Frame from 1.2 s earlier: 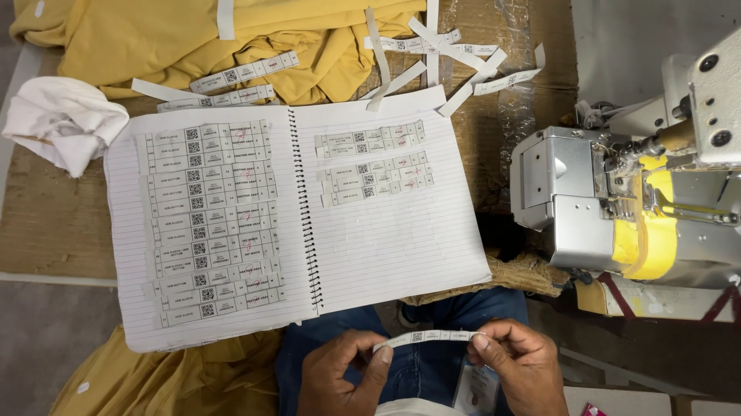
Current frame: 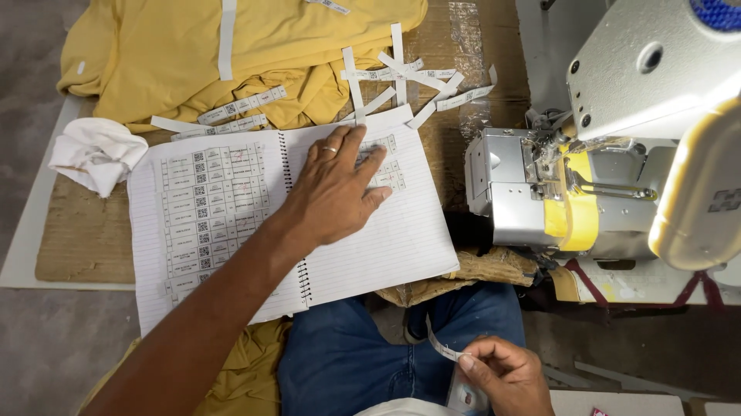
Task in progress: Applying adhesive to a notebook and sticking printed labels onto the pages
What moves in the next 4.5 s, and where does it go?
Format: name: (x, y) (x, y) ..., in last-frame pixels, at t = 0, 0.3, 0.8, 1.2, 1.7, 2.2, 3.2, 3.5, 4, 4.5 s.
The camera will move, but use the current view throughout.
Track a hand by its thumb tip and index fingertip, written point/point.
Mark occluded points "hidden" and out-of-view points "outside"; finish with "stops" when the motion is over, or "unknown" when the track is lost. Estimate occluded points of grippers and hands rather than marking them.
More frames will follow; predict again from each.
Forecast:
white printed QR label strip: (443, 348) (456, 377) (374, 246) (283, 9) (269, 50) stops
blank white paper strip: (227, 38) (227, 38) (227, 38) (227, 38) (227, 38) (204, 2) (240, 21) stops
white printed QR label strip: (417, 75) (417, 75) (417, 75) (417, 75) (417, 75) (417, 75) (417, 75) (446, 79) (431, 4) (386, 261)
left hand: (389, 191)/(382, 147) (460, 386)/(447, 354) (359, 248)/(361, 247) (278, 11)/(271, 24) outside (203, 21)/(203, 17) (383, 59)/(384, 34) (427, 83)/(447, 64) (424, 9)/outside (366, 221)/(370, 228)
right hand: (462, 358)/(462, 364) (459, 376)/(460, 377) (441, 332)/(439, 338) (432, 317)/(429, 318) (433, 316)/(430, 314) (433, 317)/(430, 315) (429, 316)/(425, 314) (431, 317)/(428, 315) (430, 318)/(427, 315) (435, 329)/(427, 327)

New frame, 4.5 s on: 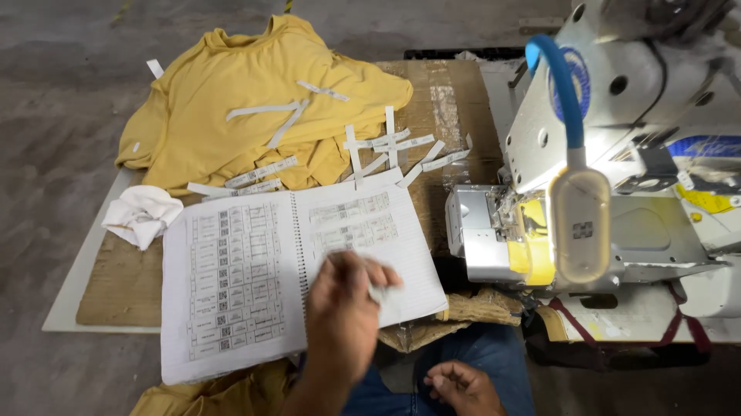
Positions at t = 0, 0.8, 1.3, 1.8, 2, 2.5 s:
white printed QR label strip: (375, 294) (391, 371) (408, 386) (405, 389) (404, 390) (388, 399)
left hand: (359, 261)/(363, 267) (370, 348)/(391, 341) (361, 354)/(393, 338) (375, 360)/(389, 346) stops
right hand: (437, 376)/(429, 374) (414, 406)/(415, 410) outside outside outside outside

